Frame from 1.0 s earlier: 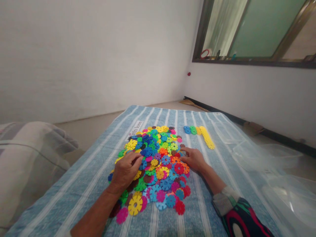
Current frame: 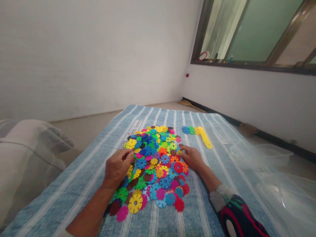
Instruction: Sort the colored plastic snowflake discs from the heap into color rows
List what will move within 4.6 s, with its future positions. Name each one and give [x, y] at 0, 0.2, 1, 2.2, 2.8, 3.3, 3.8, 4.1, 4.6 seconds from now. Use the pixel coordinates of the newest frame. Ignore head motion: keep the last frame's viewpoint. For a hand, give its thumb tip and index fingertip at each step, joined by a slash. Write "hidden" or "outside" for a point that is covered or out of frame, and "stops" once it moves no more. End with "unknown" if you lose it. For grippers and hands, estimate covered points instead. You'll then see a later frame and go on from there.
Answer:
small amber snowflake disc: [179, 153] [181, 153] [197, 130] stops
left hand: [133, 153]/[133, 154] [129, 152]/[130, 153] [122, 152]/[121, 153] stops
right hand: [181, 154]/[180, 151] [182, 152]/[181, 153] [200, 131]/[197, 132] [189, 140]/[189, 140] [180, 162]/[183, 163] [175, 164]/[178, 163] [158, 177]/[162, 175] [160, 174]/[159, 174] [160, 172]/[160, 173]

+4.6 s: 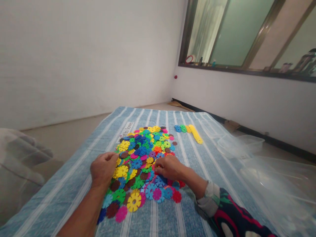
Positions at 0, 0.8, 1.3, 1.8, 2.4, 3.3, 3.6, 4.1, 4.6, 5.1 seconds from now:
small amber snowflake disc: hidden [159, 168] [185, 133] [189, 130] stops
right hand: [156, 170]/[156, 171] [159, 175]/[156, 169] [185, 133]/[184, 134] [190, 130]/[189, 130] [190, 130]/[189, 130] [171, 158]/[168, 156] [168, 161]/[167, 158] [175, 164]/[178, 165] [175, 163]/[177, 164] [171, 161]/[170, 159]

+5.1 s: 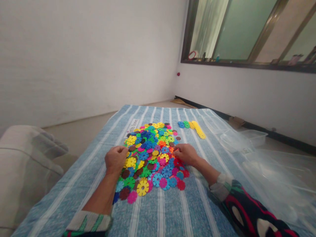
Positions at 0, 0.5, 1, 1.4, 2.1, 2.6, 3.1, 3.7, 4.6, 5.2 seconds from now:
large yellow snowflake disc: [164, 158] [162, 156] [164, 154] [185, 136] [202, 135] [203, 136] [202, 135] [203, 138] stops
left hand: [126, 149]/[126, 151] [126, 148]/[126, 150] [126, 148]/[126, 150] [126, 148]/[126, 150] [126, 149]/[126, 150] [126, 148]/[127, 151] [127, 150]/[127, 152] [129, 150]/[130, 152] [129, 153]/[127, 156] [131, 158]/[128, 158]
right hand: [174, 153]/[174, 152] [163, 160]/[162, 155] [163, 153]/[167, 153] [187, 134]/[186, 137] [205, 134]/[203, 135] [204, 134]/[203, 133] [201, 137]/[203, 135] [175, 155]/[176, 153] [175, 156]/[175, 158] [175, 156]/[175, 158]

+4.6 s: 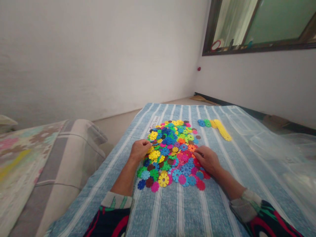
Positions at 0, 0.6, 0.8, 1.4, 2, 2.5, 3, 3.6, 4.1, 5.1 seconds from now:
large yellow snowflake disc: hidden hidden hidden hidden hidden hidden [158, 143] [164, 143] [183, 153] [188, 150]
large yellow snowflake disc: [150, 149] [151, 149] [151, 149] hidden hidden hidden hidden [162, 146] [179, 156] [181, 153]
left hand: [151, 144]/[150, 147] [153, 149]/[151, 149] [153, 147]/[151, 149] [154, 143]/[154, 147] [158, 143]/[158, 146] [158, 143]/[158, 146] [156, 142]/[156, 143] [162, 142]/[161, 142] [180, 151]/[181, 151] [181, 152]/[182, 153]
right hand: [194, 153]/[195, 155] [194, 152]/[194, 155] [195, 153]/[194, 155] [194, 153]/[194, 156] [188, 157]/[184, 157] [184, 162]/[180, 162] [186, 159]/[184, 162] [186, 158]/[183, 161] [184, 157]/[182, 154] [191, 151]/[187, 151]

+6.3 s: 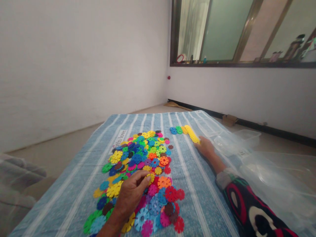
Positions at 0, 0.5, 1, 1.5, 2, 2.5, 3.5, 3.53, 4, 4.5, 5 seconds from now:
large yellow snowflake disc: [151, 178] [151, 178] [151, 177] [153, 178] [169, 159] [199, 143] [200, 144] stops
left hand: [150, 177]/[152, 177] [151, 177]/[152, 178] [150, 177]/[152, 178] [151, 177]/[155, 174] [154, 179]/[156, 177] [153, 179]/[156, 180] [151, 179]/[154, 180] [151, 179]/[153, 180] [133, 171]/[134, 170] [124, 170]/[126, 170] [116, 175]/[116, 178]
right hand: [196, 143]/[199, 137] [195, 143]/[198, 138] [193, 143]/[196, 139] [157, 177]/[154, 176] [175, 157]/[171, 160] [203, 142]/[199, 142] [202, 144]/[200, 141] [202, 145]/[200, 141] [195, 146]/[193, 145] [170, 168]/[169, 169] [166, 178]/[165, 179]

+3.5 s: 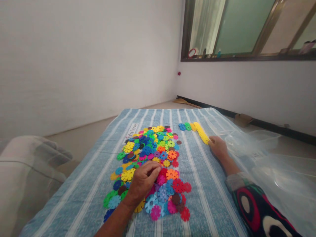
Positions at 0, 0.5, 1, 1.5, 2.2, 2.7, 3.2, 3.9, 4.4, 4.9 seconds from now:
small amber snowflake disc: hidden hidden hidden hidden hidden hidden [133, 166] [157, 162] [158, 160] [159, 164]
left hand: [159, 168]/[162, 170] [143, 160]/[145, 159] [135, 158]/[137, 158] [128, 162]/[128, 165] [134, 171]/[131, 172] [133, 167]/[131, 170] [133, 166]/[132, 169] [155, 166]/[157, 165] [157, 160]/[158, 163] [159, 166]/[160, 170]
right hand: [210, 142]/[208, 139] [203, 142]/[201, 142] [177, 161]/[176, 162] [173, 170]/[172, 171] [173, 169]/[172, 171] [172, 168]/[171, 170] [172, 167]/[172, 170] [172, 167]/[172, 169] [172, 165]/[172, 168] [170, 168]/[168, 168]

